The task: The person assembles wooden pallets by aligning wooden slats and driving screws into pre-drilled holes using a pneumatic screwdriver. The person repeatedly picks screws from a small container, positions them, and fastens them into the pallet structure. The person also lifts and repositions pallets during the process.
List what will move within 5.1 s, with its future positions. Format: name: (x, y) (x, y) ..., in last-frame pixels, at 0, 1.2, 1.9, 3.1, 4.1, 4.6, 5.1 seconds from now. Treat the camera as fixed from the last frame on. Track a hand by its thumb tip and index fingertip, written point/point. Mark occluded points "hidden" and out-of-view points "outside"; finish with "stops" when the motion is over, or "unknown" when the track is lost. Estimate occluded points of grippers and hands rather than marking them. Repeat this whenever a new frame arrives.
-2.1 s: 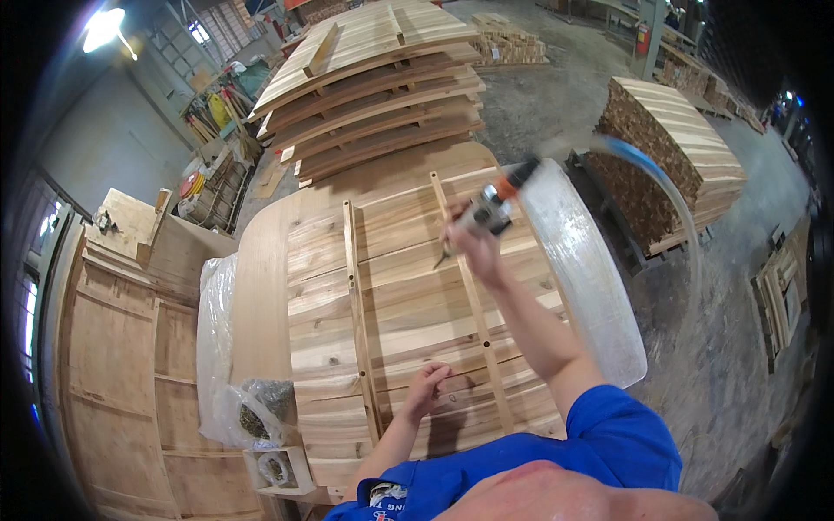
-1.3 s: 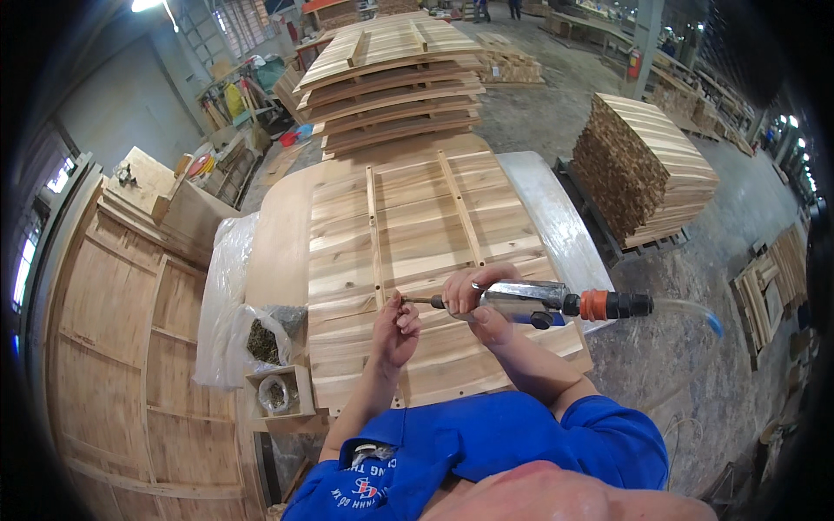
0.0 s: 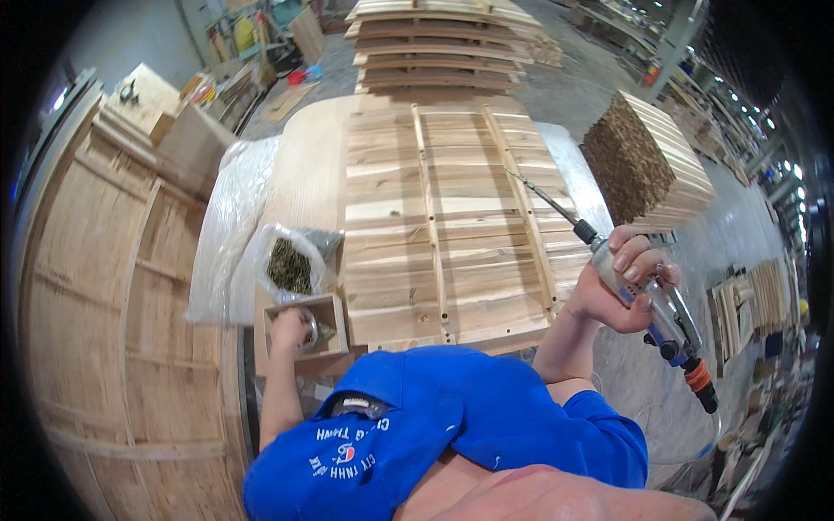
pneumatic screwdriver: (648, 297) (702, 295) (715, 279) (598, 112) hidden hidden (493, 67)
small metal screw: hidden (634, 201) (634, 192) (535, 119) (485, 101) hidden hidden
left hand: (306, 326)/(301, 323) (421, 241)/(419, 234) (592, 187)/(590, 181) (525, 144)/(522, 129) (487, 108)/(484, 100) (486, 112)/(481, 104) (478, 120)/(476, 117)
right hand: (647, 301)/(675, 268) (690, 294)/(704, 269) (705, 277)/(713, 257) (572, 105)/(572, 95) unknown

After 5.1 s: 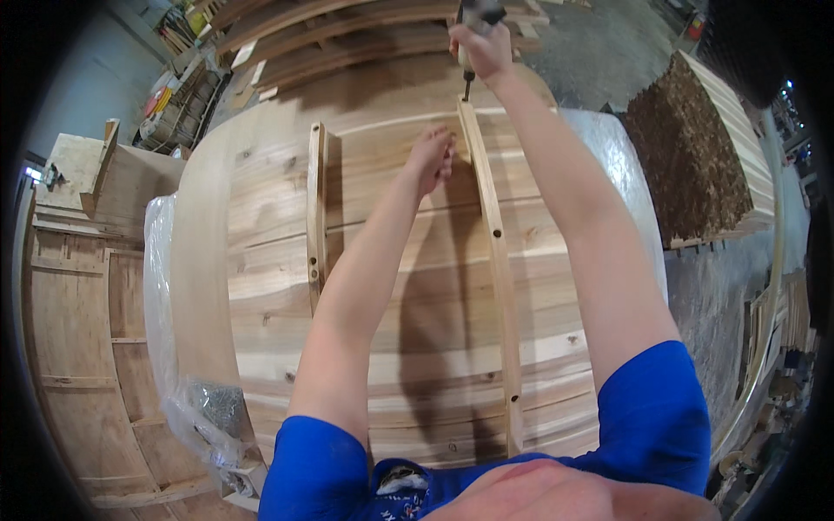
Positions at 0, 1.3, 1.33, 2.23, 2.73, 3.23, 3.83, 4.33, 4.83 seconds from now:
pneumatic screwdriver: (474, 21) outside outside outside outside outside hidden hidden outside
right hand: (448, 29)/(448, 28) outside/(467, 516) outside/(463, 520) (456, 508)/(463, 500) outside/(477, 510) outside unknown

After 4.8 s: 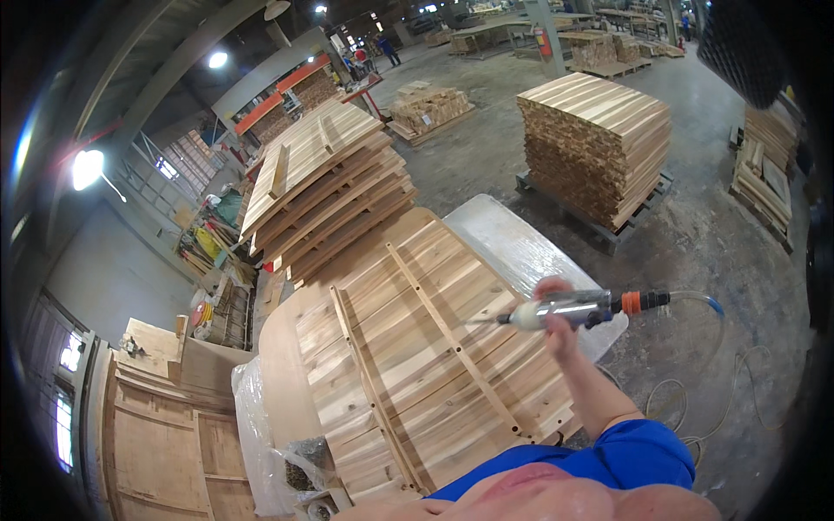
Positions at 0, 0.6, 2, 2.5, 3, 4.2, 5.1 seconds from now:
left hand: outside outside/(453, 513) (535, 452)/(529, 444) (570, 379)/(550, 370) (613, 329)/(607, 320) (570, 300)/(547, 304) (549, 389)/(560, 413)
right hand: (547, 314)/(544, 289) (583, 293)/(568, 299) (680, 414)/(675, 415) (680, 486)/(681, 483) (711, 433)/(708, 432) (676, 227)/(675, 230) (508, 227)/(506, 231)

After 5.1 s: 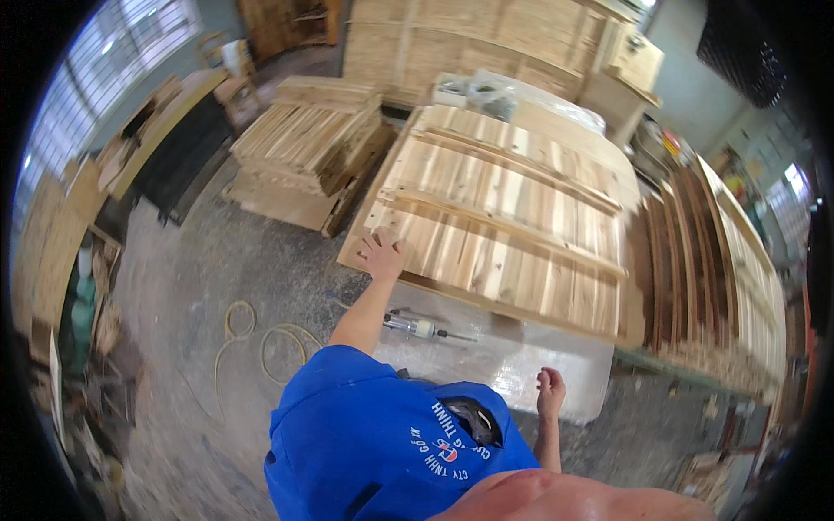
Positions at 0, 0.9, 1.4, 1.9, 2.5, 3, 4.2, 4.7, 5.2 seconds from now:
wooden panel with two battens: (502, 208) (496, 203) (521, 210) (535, 208) (585, 190) (608, 196) (529, 122) (579, 219) (524, 204)
left hand: (399, 243)/(377, 228) (397, 248)/(377, 236) (387, 223)/(370, 235) (384, 216)/(388, 232) (421, 246)/(429, 259) (424, 245)/(436, 256) (446, 142)/(457, 145) (539, 197)/(545, 207) (504, 198)/(513, 208)
right hand: (543, 371)/(541, 369) (552, 240)/(560, 235) (570, 252)/(584, 250) (573, 253)/(588, 251) (627, 208)/(642, 196) (648, 224)/(669, 215) unknown

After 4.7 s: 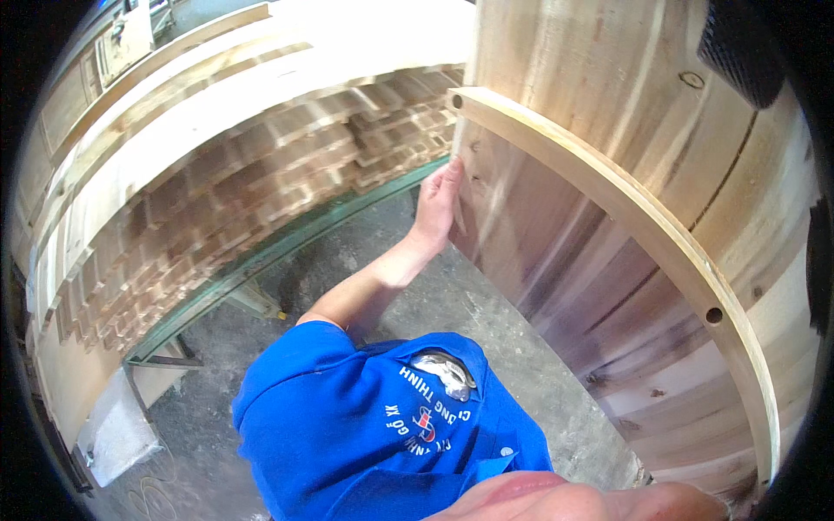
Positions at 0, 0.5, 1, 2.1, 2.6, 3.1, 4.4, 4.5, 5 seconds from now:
wooden panel with two battens: (652, 195) (624, 278) (609, 319) (512, 417) (483, 416) outside stops
left hand: (445, 164)/(469, 174) (375, 229)/(401, 229) (321, 315)/(340, 310) (292, 446)/(266, 411) (264, 423)/(229, 391) (246, 520)/(237, 509) unknown

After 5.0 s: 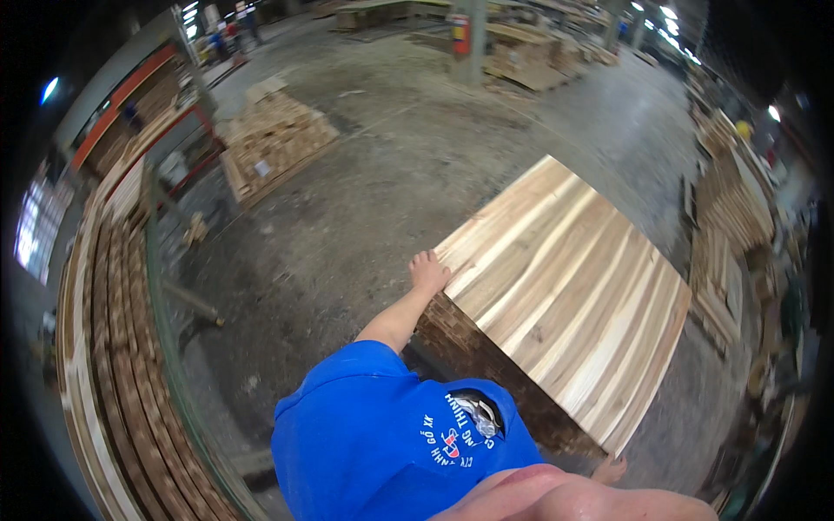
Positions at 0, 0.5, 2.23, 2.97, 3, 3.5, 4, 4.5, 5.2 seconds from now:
plain striped wooden panel: (573, 293) (576, 300) (737, 253) (720, 174) (734, 176) hidden hidden outside outside
left hand: (445, 267)/(426, 249) (430, 316)/(401, 303) outside (574, 211)/(562, 210) (586, 212)/(575, 210) (721, 298)/(712, 295) unknown
right hand: (616, 449)/(623, 453) (649, 420)/(646, 428) unknown

